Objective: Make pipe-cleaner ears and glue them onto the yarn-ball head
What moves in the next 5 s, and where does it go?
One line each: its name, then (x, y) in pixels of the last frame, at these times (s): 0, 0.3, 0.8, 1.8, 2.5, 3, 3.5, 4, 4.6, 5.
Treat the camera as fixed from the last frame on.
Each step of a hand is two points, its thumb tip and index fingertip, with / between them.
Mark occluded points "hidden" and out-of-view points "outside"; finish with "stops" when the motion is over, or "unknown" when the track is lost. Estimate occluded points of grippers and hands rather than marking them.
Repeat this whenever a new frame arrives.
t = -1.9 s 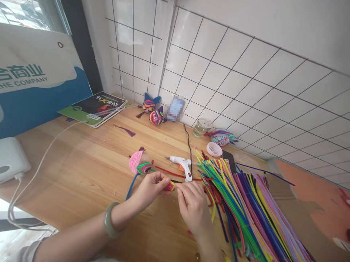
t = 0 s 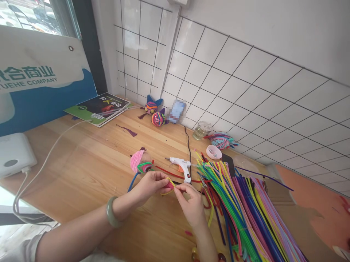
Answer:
pink pipe-cleaner ear with yellow border: (169, 186) (169, 186) (169, 185) (168, 184) (167, 186) (166, 186) (175, 179) (177, 177) (177, 178) (170, 180)
left hand: (172, 180)/(170, 183) (171, 179)/(172, 184) (170, 176)/(173, 181) (172, 179)/(173, 181) (171, 178)/(173, 177) (171, 177)/(172, 179) (172, 177)/(173, 182) (173, 180)/(172, 185) (177, 188)/(177, 185) (175, 184)/(175, 184)
right hand: (178, 189)/(175, 191) (178, 188)/(174, 190) (177, 187)/(175, 189) (176, 186)/(175, 188) (175, 186)/(173, 188) (175, 186)/(173, 188) (182, 183)/(180, 185) (184, 182)/(183, 185) (184, 183)/(182, 185) (177, 185)/(174, 187)

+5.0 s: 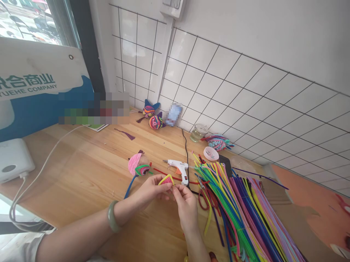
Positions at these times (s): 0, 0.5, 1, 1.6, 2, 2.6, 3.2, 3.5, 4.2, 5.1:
pink pipe-cleaner ear with yellow border: (167, 182) (161, 191) (162, 192) (170, 189) (170, 191) (222, 183) (182, 189) (175, 193) (168, 198) (175, 192)
left hand: (172, 185)/(172, 185) (173, 189)/(172, 184) (173, 188)/(172, 184) (165, 174)/(166, 180) (165, 173)/(167, 183) (174, 200)/(168, 204) (172, 187)/(167, 196) (172, 185)/(166, 195) (175, 192)/(171, 200) (176, 195)/(178, 195)
right hand: (174, 186)/(171, 189) (169, 192)/(166, 195) (170, 192)/(168, 196) (178, 190)/(177, 194) (178, 191)/(178, 194) (221, 188)/(221, 194) (191, 190)/(190, 193) (183, 192)/(183, 196) (177, 197)/(176, 201) (182, 192)/(181, 196)

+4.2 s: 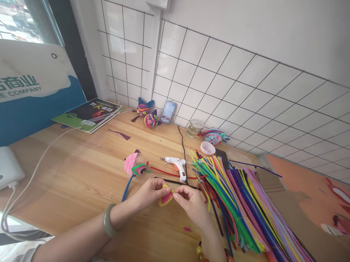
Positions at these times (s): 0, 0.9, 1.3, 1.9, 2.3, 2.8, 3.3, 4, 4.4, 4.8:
pink pipe-cleaner ear with yellow border: (166, 196) (173, 189) (174, 186) (175, 188) (165, 200) (164, 203) (163, 202) (164, 201) (164, 201) (163, 199)
left hand: (172, 189)/(169, 197) (174, 191)/(176, 191) (173, 190)/(176, 191) (174, 190)/(176, 190) (173, 193)/(170, 199) (172, 197)/(169, 201) (171, 195)/(168, 200) (172, 194)/(169, 200) (173, 191)/(168, 202) (170, 189)/(167, 196)
right hand: (175, 193)/(174, 198) (179, 188)/(179, 192) (181, 187)/(181, 191) (182, 188)/(181, 191) (174, 196)/(173, 200) (172, 199)/(170, 201) (172, 197)/(171, 200) (173, 195)/(172, 199) (173, 195)/(171, 199) (183, 188)/(179, 187)

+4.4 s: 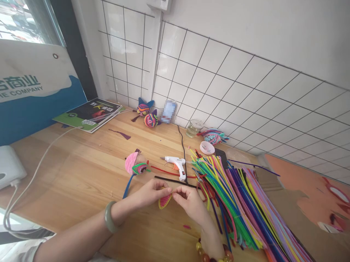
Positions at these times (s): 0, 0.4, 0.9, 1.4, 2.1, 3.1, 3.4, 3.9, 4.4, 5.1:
pink pipe-cleaner ear with yellow border: (165, 199) (163, 197) (162, 190) (160, 186) (157, 181) (159, 189) (159, 189) (159, 185) (161, 186) (164, 189)
red-handled scissors: (202, 191) (202, 189) (201, 186) (205, 180) (173, 198) (165, 195) (163, 195) (169, 195) (203, 208) (202, 216)
left hand: (173, 189)/(168, 200) (170, 188)/(167, 194) (168, 178)/(165, 185) (164, 173)/(162, 182) (160, 168)/(159, 176) (166, 177)/(163, 182) (166, 176)/(163, 182) (164, 175)/(163, 182) (164, 176)/(163, 185) (165, 179)/(165, 187)
right hand: (173, 193)/(171, 197) (183, 187)/(179, 186) (204, 190)/(204, 182) (205, 181)/(210, 171) (169, 200)/(171, 186) (163, 191)/(161, 185) (163, 191)/(160, 183) (170, 187)/(170, 180) (204, 209)/(206, 205) (168, 201)/(171, 193)

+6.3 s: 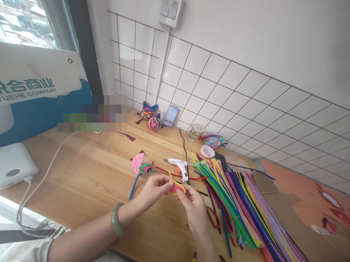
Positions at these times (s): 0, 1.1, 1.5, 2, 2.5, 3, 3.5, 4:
pink pipe-cleaner ear with yellow border: (176, 188) (178, 192) (180, 185) (189, 176) (180, 174) (174, 174) (172, 174) (170, 173)
pink and green yarn-ball head with blue loop: (142, 165) (152, 158) (164, 165) (168, 179) (164, 183) (163, 182) (161, 181) (160, 179)
left hand: (176, 183)/(176, 186) (149, 148)/(156, 150) (157, 158)/(166, 157) (162, 194)/(169, 162) (164, 181)/(167, 171) (164, 185)/(167, 169) (162, 173)/(166, 168) (161, 170)/(164, 169)
right hand: (179, 189)/(178, 184) (182, 189)/(178, 187) (185, 181)/(181, 179) (193, 172)/(190, 173) (183, 169)/(181, 169) (174, 173)/(173, 171) (172, 173)/(170, 171) (170, 172)/(167, 169)

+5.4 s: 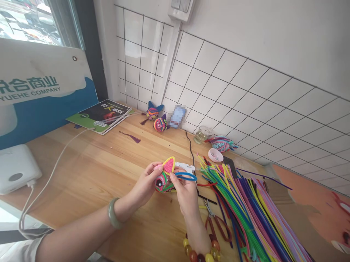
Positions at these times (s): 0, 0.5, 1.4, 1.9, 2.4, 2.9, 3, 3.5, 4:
left hand: (162, 167)/(164, 166) (162, 167)/(165, 166) (167, 172)/(171, 169) stops

